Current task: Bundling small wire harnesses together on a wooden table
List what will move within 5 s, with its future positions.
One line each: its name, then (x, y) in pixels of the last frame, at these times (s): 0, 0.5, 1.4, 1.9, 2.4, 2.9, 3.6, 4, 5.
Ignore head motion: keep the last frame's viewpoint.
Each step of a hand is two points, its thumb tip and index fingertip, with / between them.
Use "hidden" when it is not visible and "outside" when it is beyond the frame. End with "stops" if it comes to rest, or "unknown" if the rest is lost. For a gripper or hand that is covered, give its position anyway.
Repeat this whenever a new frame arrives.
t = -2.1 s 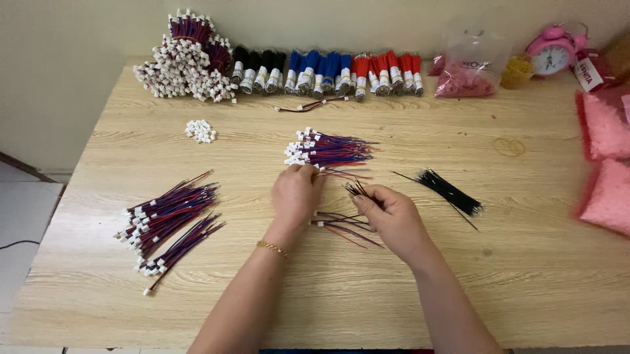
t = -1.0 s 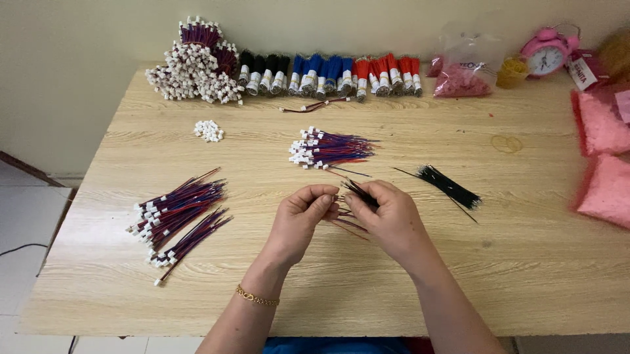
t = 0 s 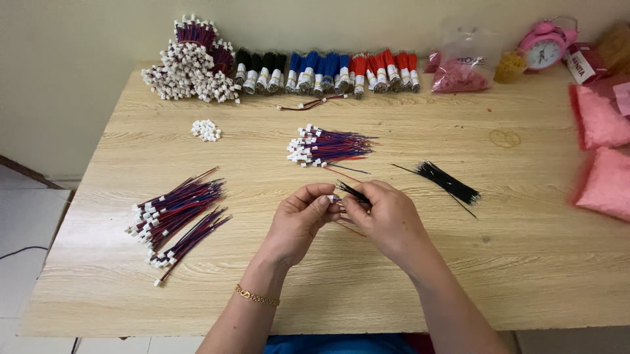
bunch of black wires: (357, 195) (359, 194) (373, 169) (376, 170) (377, 179) (364, 189) (360, 191) stops
red and blue wire harness with white connector: (344, 171) (344, 171) (344, 171) (344, 163) (345, 160) (348, 186) (343, 197) stops
left hand: (326, 199)/(332, 190) (326, 199)/(333, 193) (324, 197)/(327, 194) (325, 165)/(323, 161) (327, 162)/(328, 155) (339, 192)/(337, 185) (330, 197)/(332, 187) (329, 199)/(330, 188) (333, 202)/(332, 190)
right hand: (344, 202)/(348, 199) (347, 203)/(351, 200) (366, 171)/(363, 184) (373, 174)/(371, 182) (364, 179)/(360, 182) (352, 192)/(349, 191) (345, 193)/(351, 191) (342, 196)/(349, 195) (348, 195)/(353, 197)

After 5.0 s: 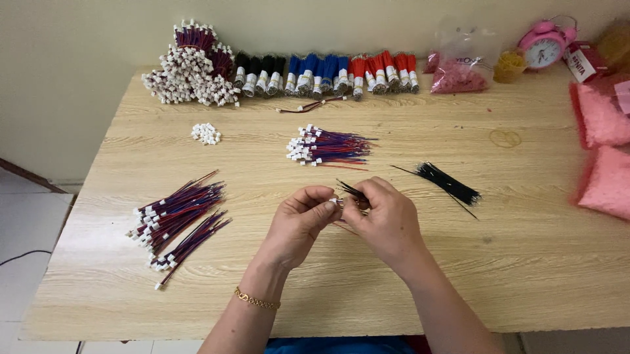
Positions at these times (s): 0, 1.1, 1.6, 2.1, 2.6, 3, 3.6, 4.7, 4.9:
bunch of black wires: (355, 194) (372, 169) (368, 181) (361, 185) (365, 193) (357, 191) (354, 197) (354, 193) (349, 190)
red and blue wire harness with white connector: hidden (341, 163) (339, 164) (337, 183) (344, 195) (341, 195) stops
left hand: (332, 205)/(331, 193) (321, 167)/(318, 158) (320, 167)/(319, 160) (323, 178)/(326, 170) (332, 193)/(335, 184) (330, 199)/(327, 183) (329, 200)/(328, 184) (335, 198)/(331, 186) (335, 198)/(331, 185)
right hand: (347, 198)/(352, 200) (374, 176)/(369, 184) (365, 182)/(360, 186) (357, 188)/(353, 186) (351, 200)/(349, 196) (351, 195)/(350, 193) (345, 202)/(348, 203) (344, 198)/(349, 200) (340, 196)/(344, 198)

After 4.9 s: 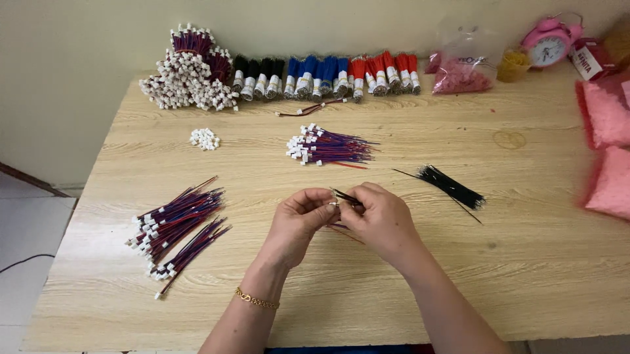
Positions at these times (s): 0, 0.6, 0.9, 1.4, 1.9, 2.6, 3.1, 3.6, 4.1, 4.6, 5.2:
bunch of black wires: (349, 199) (375, 174) (370, 178) (367, 188) (363, 193) (360, 198) (361, 195) (356, 194) (353, 187) (364, 176) (356, 187)
red and blue wire harness with white connector: hidden (345, 164) (342, 168) (346, 186) (344, 200) (342, 204) (344, 207) (344, 201) (344, 201) (344, 197) hidden
red and blue wire harness with white connector: hidden hidden hidden hidden hidden hidden hidden hidden hidden (327, 159) (343, 181)
left hand: (336, 206)/(331, 192) (327, 172)/(323, 161) (322, 169)/(321, 165) (334, 187)/(339, 181) (334, 198)/(337, 198) (326, 195)/(336, 194) (330, 196)/(340, 196) (332, 195)/(339, 193) (329, 197)/(329, 192) (306, 162)/(306, 154) (331, 184)/(334, 175)
right hand: (340, 204)/(345, 206) (374, 178)/(370, 184) (366, 184)/(362, 180) (357, 192)/(356, 188) (352, 197)/(349, 201) (346, 207)/(348, 206) (350, 206)/(355, 205) (347, 203)/(355, 200) (350, 197)/(355, 205) (363, 181)/(362, 185) (353, 192)/(353, 188)

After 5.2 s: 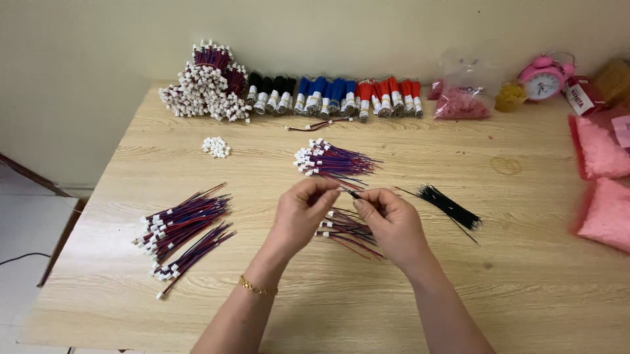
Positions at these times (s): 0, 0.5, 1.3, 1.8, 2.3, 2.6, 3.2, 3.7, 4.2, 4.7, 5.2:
bunch of black wires: (360, 199) (363, 205) (371, 209) (367, 210) (364, 211) (362, 208) (363, 204) (365, 212) (364, 224) (365, 238) (362, 240)
red and blue wire harness with white connector: (348, 192) (359, 201) (348, 212) (349, 215) (349, 212) (348, 211) (347, 210) (345, 216) (344, 225) (347, 236) (346, 237)
left hand: (337, 194)/(340, 185) (340, 202)/(344, 202) (334, 202)/(342, 200) (334, 205)/(341, 205) (338, 206)/(343, 204) (338, 204)/(344, 204) (334, 201)/(337, 198) (329, 206)/(334, 202) (327, 218)/(331, 211) (333, 228)/(335, 222) (333, 227)/(335, 220)
right hand: (357, 203)/(357, 199) (359, 209)/(356, 206) (356, 211)/(359, 213) (354, 214)/(358, 215) (352, 215)/(356, 216) (352, 214)/(357, 216) (352, 211)/(357, 213) (347, 222)/(350, 221) (343, 234)/(347, 236) (354, 240)/(358, 242) (352, 245)/(354, 246)

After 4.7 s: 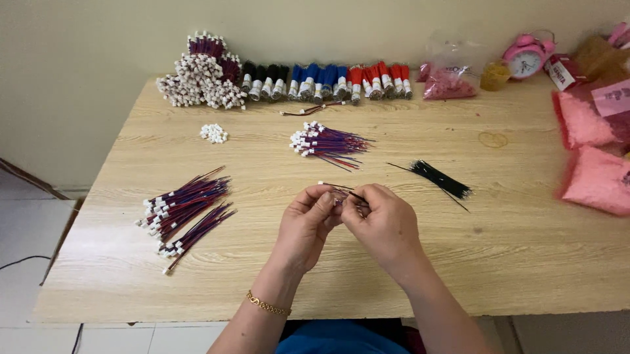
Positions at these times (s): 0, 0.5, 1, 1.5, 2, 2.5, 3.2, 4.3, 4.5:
bunch of black wires: (358, 199) (355, 199) (353, 192) (348, 175) (375, 160) (361, 168) (361, 166) (346, 161) (347, 161)
red and blue wire harness with white connector: (342, 200) (340, 200) (338, 193) (336, 178) (347, 197) hidden hidden hidden hidden
left hand: (328, 194)/(330, 189) (328, 193)/(330, 187) (328, 189)/(329, 184) (330, 178)/(330, 172) (338, 194)/(337, 193) (318, 146)/(310, 145) (315, 151)/(316, 149) (320, 169)/(324, 161) (321, 171)/(323, 163)
right hand: (348, 201)/(352, 203) (346, 205)/(348, 206) (343, 200)/(344, 201) (338, 180)/(339, 183) (373, 164)/(373, 171) (360, 173)/(357, 176) (349, 167)/(348, 172) (335, 164)/(338, 164) (339, 167)/(340, 165)

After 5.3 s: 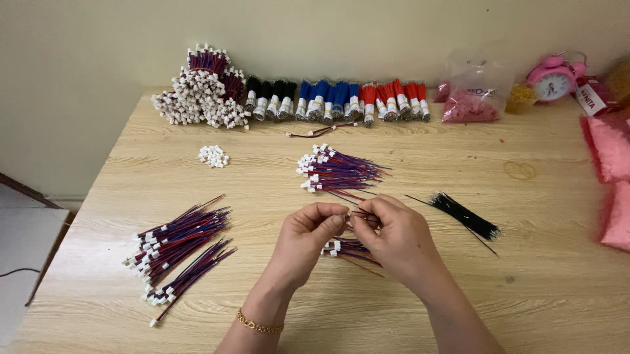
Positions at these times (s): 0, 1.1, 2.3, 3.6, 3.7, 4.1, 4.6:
bunch of black wires: (366, 213) (348, 232) (362, 214) (367, 212) (367, 212) (365, 212) (363, 215)
red and blue wire harness with white connector: (353, 218) (348, 235) hidden hidden hidden hidden hidden
red and blue wire harness with white connector: hidden (330, 182) (348, 210) (347, 216) stops
left hand: (345, 218)/(346, 210) (312, 187)/(308, 179) (338, 210)/(339, 207) (330, 204)/(342, 210) (332, 204)/(343, 211) (333, 204)/(344, 213) (337, 211)/(346, 220)
right hand: (355, 218)/(358, 217) (344, 238)/(343, 235) (353, 213)/(348, 212) (352, 217)/(355, 218) (354, 219)/(355, 219) (351, 221)/(352, 223) (348, 223)/(350, 223)

